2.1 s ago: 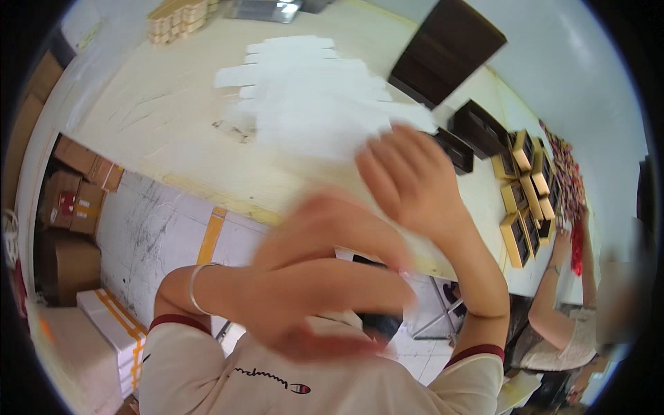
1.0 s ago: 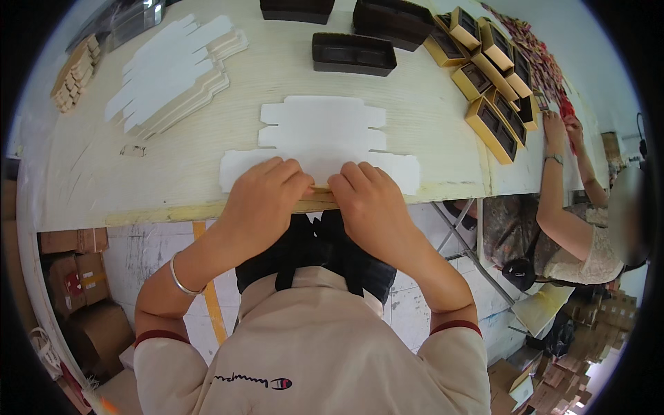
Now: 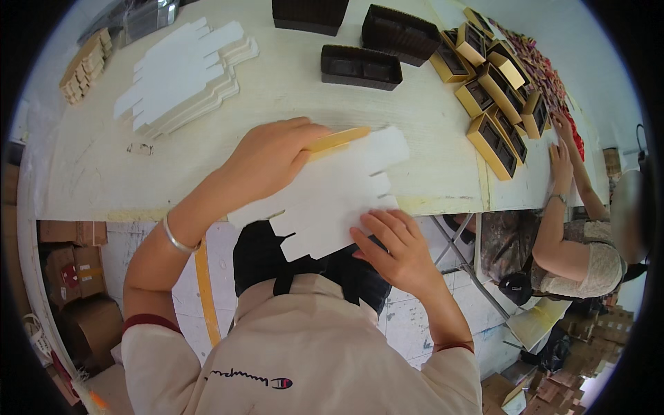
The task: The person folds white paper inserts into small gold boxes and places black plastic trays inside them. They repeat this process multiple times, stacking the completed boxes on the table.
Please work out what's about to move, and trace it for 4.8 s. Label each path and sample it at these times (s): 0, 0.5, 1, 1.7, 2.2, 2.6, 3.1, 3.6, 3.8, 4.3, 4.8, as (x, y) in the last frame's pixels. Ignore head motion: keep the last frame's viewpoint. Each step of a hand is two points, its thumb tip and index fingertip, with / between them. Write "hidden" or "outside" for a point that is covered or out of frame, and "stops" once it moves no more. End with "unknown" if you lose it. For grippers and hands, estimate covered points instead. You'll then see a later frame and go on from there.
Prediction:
gold and white cardboard box blank: (324, 192) (333, 181) (345, 177) (357, 165) (356, 169) (355, 155) (357, 151) (361, 152) stops
left hand: (304, 152)/(322, 134) (330, 148)/(347, 139) (328, 183)/(330, 166) (344, 195)/(337, 178) (320, 217)/(334, 187) (348, 209)/(347, 188) (356, 200)/(352, 192) (358, 203)/(350, 192) (356, 200)/(349, 193) (360, 200)/(354, 192) (357, 207)/(347, 195)
right hand: (359, 255)/(361, 229) (349, 230)/(357, 216) (332, 220)/(331, 201) (359, 213)/(357, 183) (349, 216)/(369, 194) (362, 212)/(378, 203) (368, 203)/(371, 189) (363, 211)/(361, 199) (365, 207)/(371, 189) (366, 205)/(367, 172) (362, 235)/(365, 218)

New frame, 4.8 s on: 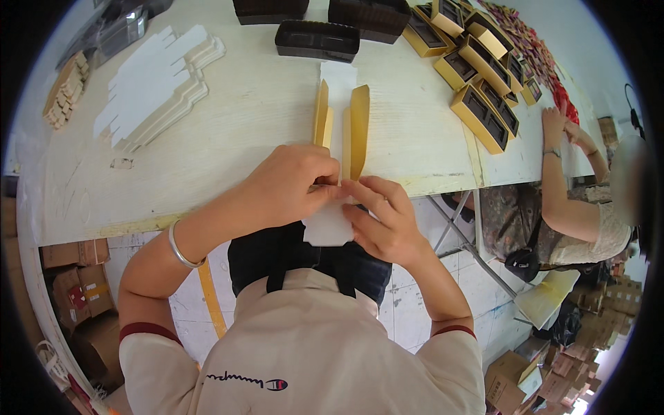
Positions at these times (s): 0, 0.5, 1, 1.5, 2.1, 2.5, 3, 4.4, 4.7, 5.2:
gold and white cardboard box blank: (337, 140) (328, 125) (341, 146) (309, 162) (305, 146) (311, 140) (310, 139) (321, 153) (298, 159) (301, 143)
left hand: (338, 195)/(326, 184) (328, 175)/(337, 154) (306, 189)/(308, 182) (280, 196)/(287, 177) (307, 199)/(304, 193) (316, 194)/(310, 184) (302, 197)/(314, 161) (312, 198)/(317, 155) (292, 191)/(306, 132) (276, 174)/(284, 109)
right hand: (347, 225)/(347, 206) (346, 182)/(346, 167) (358, 186)/(349, 165) (361, 201)/(353, 167) (327, 196)/(329, 184) (335, 202)/(320, 184) (338, 202)/(335, 189) (334, 181)/(339, 171) (328, 185)/(311, 137) (360, 64)/(355, 63)

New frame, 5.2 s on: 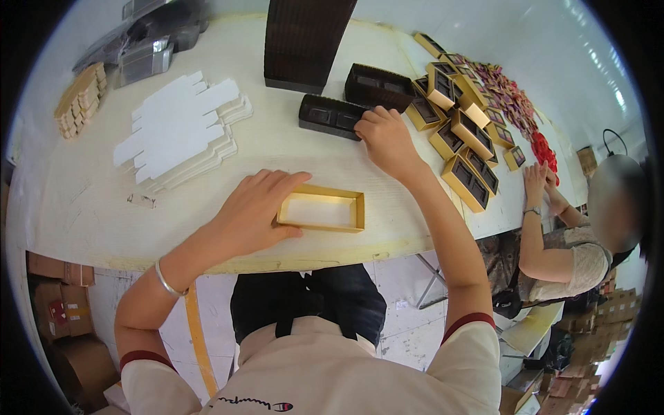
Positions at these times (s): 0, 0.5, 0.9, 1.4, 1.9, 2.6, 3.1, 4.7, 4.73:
gold and white cardboard box blank: (322, 210) (331, 194) (327, 193) (321, 194) (316, 194) (319, 204) (324, 200) hidden hidden
black plastic tray: (334, 114) (336, 116) (335, 90) (344, 186) (365, 192) (324, 193) (328, 183) hidden hidden
left hand: (295, 234)/(306, 178) (301, 218)/(314, 162) (307, 143)/(275, 75) (302, 198)/(317, 147) (296, 220)/(305, 150) (300, 207)/(322, 155) (310, 197)/(333, 158) (178, 176)/(171, 155) (177, 175)/(170, 154)
right hand: (367, 137)/(362, 136) (357, 135)/(358, 135) (357, 111)/(361, 112) (394, 160)/(367, 141) (378, 211)/(374, 168) (358, 215)/(345, 195) (341, 220)/(336, 191) (227, 161)/(219, 129) (229, 161)/(220, 129)

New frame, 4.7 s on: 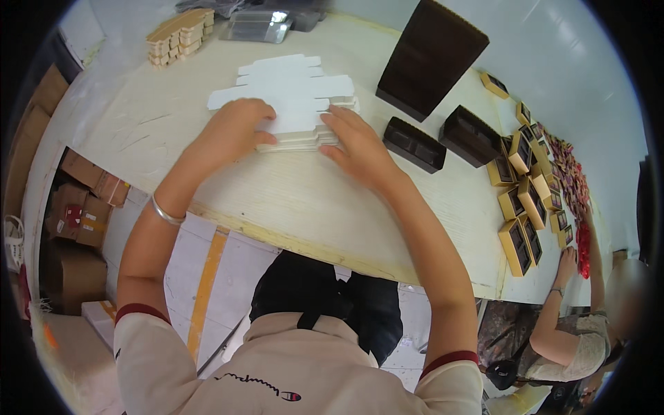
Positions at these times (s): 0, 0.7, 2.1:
gold and white cardboard box blank: (282, 93) (386, 255) (388, 233)
left hand: (270, 140)/(269, 118) (341, 288)/(358, 280) (356, 246)/(359, 219)
right hand: (324, 147)/(326, 116) (389, 302)/(393, 298) (343, 292)/(351, 272)

